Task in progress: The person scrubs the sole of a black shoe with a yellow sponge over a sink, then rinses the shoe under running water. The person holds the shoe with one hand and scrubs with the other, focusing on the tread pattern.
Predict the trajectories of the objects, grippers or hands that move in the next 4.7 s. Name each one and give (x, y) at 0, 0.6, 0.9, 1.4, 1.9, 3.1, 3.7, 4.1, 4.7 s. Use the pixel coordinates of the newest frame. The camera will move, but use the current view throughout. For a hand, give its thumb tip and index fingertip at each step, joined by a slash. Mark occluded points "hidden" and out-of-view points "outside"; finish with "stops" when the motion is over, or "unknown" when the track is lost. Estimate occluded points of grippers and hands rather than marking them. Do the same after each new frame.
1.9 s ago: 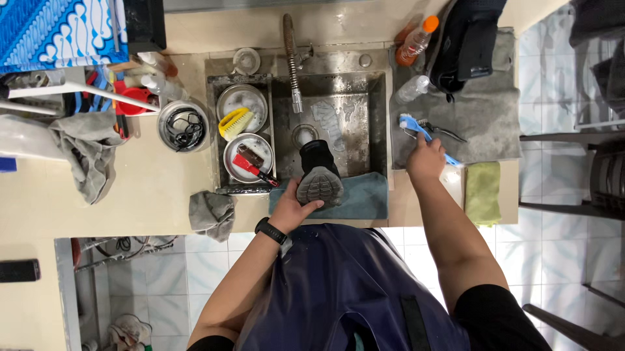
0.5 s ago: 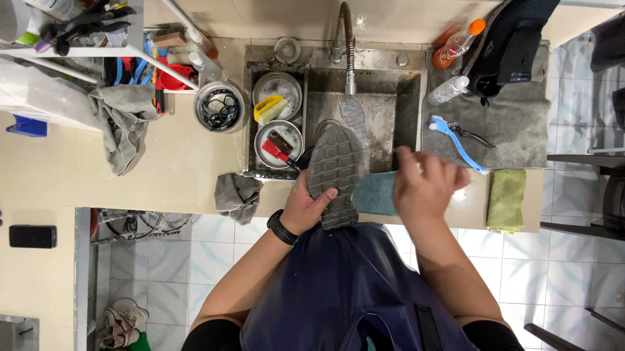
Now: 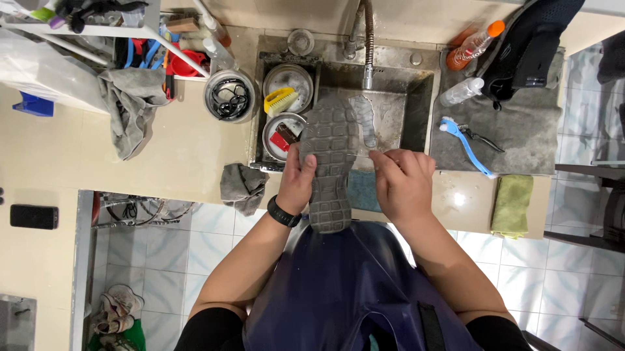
black shoe with grey sole: (330, 164) (332, 167) (333, 168) (336, 166) (336, 164) (308, 130) (309, 126) (304, 123) (316, 159)
thin metal pick: (363, 155) (354, 156) (354, 155) (355, 165) (355, 158) (367, 182) (343, 178) (345, 186) (412, 169)
left hand: (315, 154)/(315, 147) (299, 157)/(316, 151) (299, 157)/(316, 149) (305, 158)/(319, 150) (306, 158)/(318, 149) (274, 109)/(279, 103) (278, 114)/(284, 116) (272, 113)/(279, 114) (300, 174)/(301, 141)
right hand: (381, 163)/(374, 156) (367, 170)/(359, 164) (371, 167)/(363, 161) (368, 172)/(364, 168) (371, 170)/(365, 163) (369, 187)/(368, 182) (354, 188)/(349, 180) (352, 196)/(354, 191) (447, 157)/(447, 157)

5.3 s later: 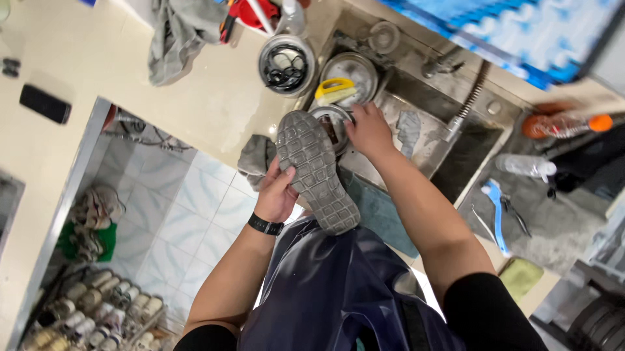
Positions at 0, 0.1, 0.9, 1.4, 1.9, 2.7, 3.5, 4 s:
black shoe with grey sole: (315, 173) (314, 174) (337, 177) (366, 178) (363, 192) (369, 212) (374, 221) (372, 217)
yellow scrub brush: (336, 92) (333, 87) (382, 138) (396, 200) (407, 197) (431, 213) (443, 216) (431, 212)
left hand: (293, 170)/(290, 148) (288, 166)/(286, 148) (314, 149)/(327, 144) (356, 186)/(366, 151) (364, 131)/(391, 151) (382, 166)/(393, 183) (388, 171)/(399, 193) (385, 173)/(395, 197)
right hand: (347, 123)/(353, 111) (324, 111)/(330, 88) (387, 135)/(392, 136) (379, 199)/(408, 186) (391, 198)/(425, 171) (373, 205)/(400, 204) (391, 208)/(414, 207) (380, 204)/(401, 204)

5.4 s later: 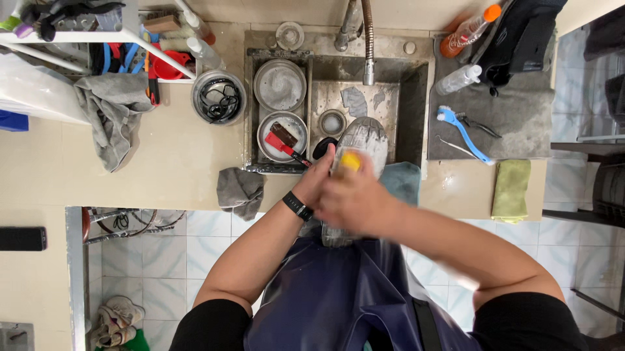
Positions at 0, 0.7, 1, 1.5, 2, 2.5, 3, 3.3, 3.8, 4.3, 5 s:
black shoe with grey sole: (355, 175) (348, 190) (353, 167) (340, 180) (347, 182) (344, 185) (342, 174) (350, 176) (341, 179) (345, 178) (348, 184)
yellow scrub brush: (348, 171) (367, 140) (343, 192) (363, 145) (371, 130) (373, 131) (357, 163) (379, 130) (358, 164) (353, 169) (368, 142)
left hand: (332, 142)/(350, 164) (336, 152)/(354, 155) (330, 147)/(348, 153) (328, 147)/(347, 152) (326, 150)/(347, 153) (323, 154)/(342, 155) (326, 155)/(341, 156) (332, 156)/(347, 162) (327, 158)/(336, 161) (329, 155)/(341, 159) (333, 158)/(347, 159)
right hand: (318, 204)/(333, 194) (336, 180)/(355, 172) (328, 228)/(340, 219) (340, 196)/(352, 182) (342, 172)/(358, 163) (336, 177)/(357, 170) (328, 197)/(346, 186) (348, 151)/(368, 143) (327, 191)/(350, 180) (325, 193)/(345, 181) (342, 146)/(364, 145)

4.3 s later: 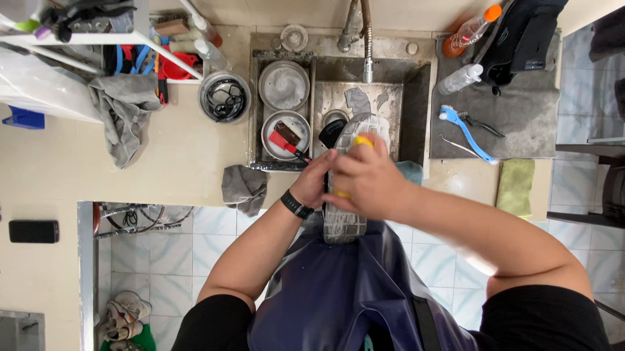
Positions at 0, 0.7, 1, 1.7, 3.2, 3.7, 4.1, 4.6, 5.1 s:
black shoe with grey sole: (347, 175) (350, 181) (342, 182) (346, 172) (326, 155) (330, 161) (328, 172) (321, 176) (322, 179)
yellow scrub brush: (353, 164) (368, 137) (360, 148) (384, 139) (364, 166) (358, 159) (364, 174) (348, 180) (334, 211)
left hand: (332, 152)/(343, 157) (335, 155)/(349, 157) (336, 156)/(343, 127) (354, 187)/(350, 144) (340, 195)/(350, 152) (347, 185)/(335, 147) (337, 197)/(327, 168) (343, 206)/(340, 160) (335, 209)/(333, 165)
right hand: (326, 187)/(346, 176) (342, 141)/(365, 141) (327, 173)/(350, 167) (343, 168)/(370, 166) (339, 176)/(359, 180) (361, 149)/(367, 155) (358, 179)/(375, 162) (350, 172)/(357, 146) (333, 196)/(338, 170)

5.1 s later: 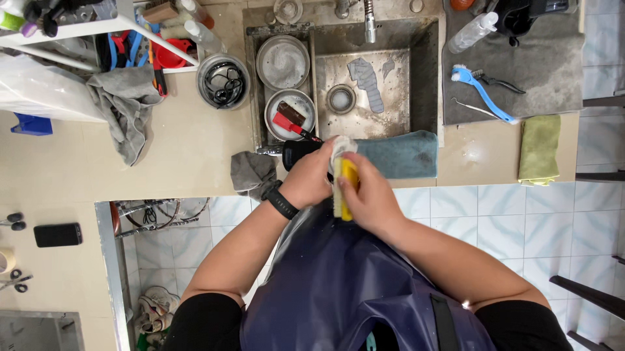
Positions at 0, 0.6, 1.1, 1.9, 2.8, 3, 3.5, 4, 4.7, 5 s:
black shoe with grey sole: (330, 156) (330, 168) (332, 172) (317, 166) (331, 168) (338, 167) (336, 162) (332, 172) (332, 167) (333, 165)
yellow scrub brush: (345, 187) (359, 137) (357, 112) (334, 165) (348, 175) (356, 129) (338, 191) (341, 150) (345, 141) (347, 145)
left hand: (346, 186)/(340, 140) (345, 198)/(338, 150) (345, 204)/(350, 158) (323, 160)/(321, 142) (335, 173)/(319, 159) (327, 173)/(315, 160) (314, 176)/(306, 167) (325, 181)/(305, 164) (319, 175)/(305, 162) (318, 175)/(304, 162)
right hand: (343, 172)/(345, 145) (353, 130)/(357, 109) (347, 109)/(353, 89) (336, 160)/(342, 127) (346, 171)/(341, 144) (352, 132)/(351, 110) (338, 196)/(338, 183) (330, 154)/(342, 148) (339, 136)/(347, 136) (342, 137)/(349, 137)

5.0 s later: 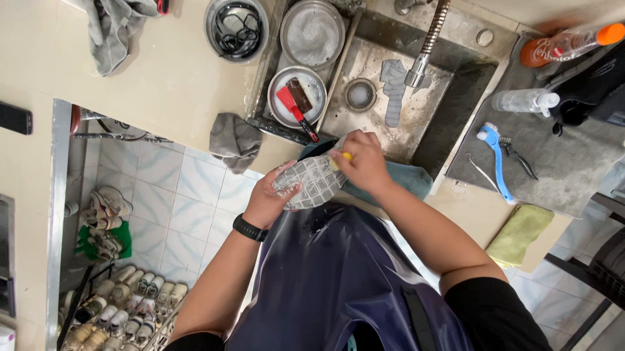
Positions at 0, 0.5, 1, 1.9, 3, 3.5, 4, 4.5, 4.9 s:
yellow scrub brush: (342, 158) (367, 133) (342, 152) (375, 146) (360, 143) (344, 172) (368, 144) (369, 137) (344, 140)
right hand: (340, 148)/(348, 150) (357, 127)/(365, 133) (341, 146)/(350, 149) (363, 140)/(372, 145) (350, 135)/(361, 141) (336, 163)/(349, 166) (355, 140)/(365, 144) (360, 134)/(367, 138) (346, 131)/(354, 137)

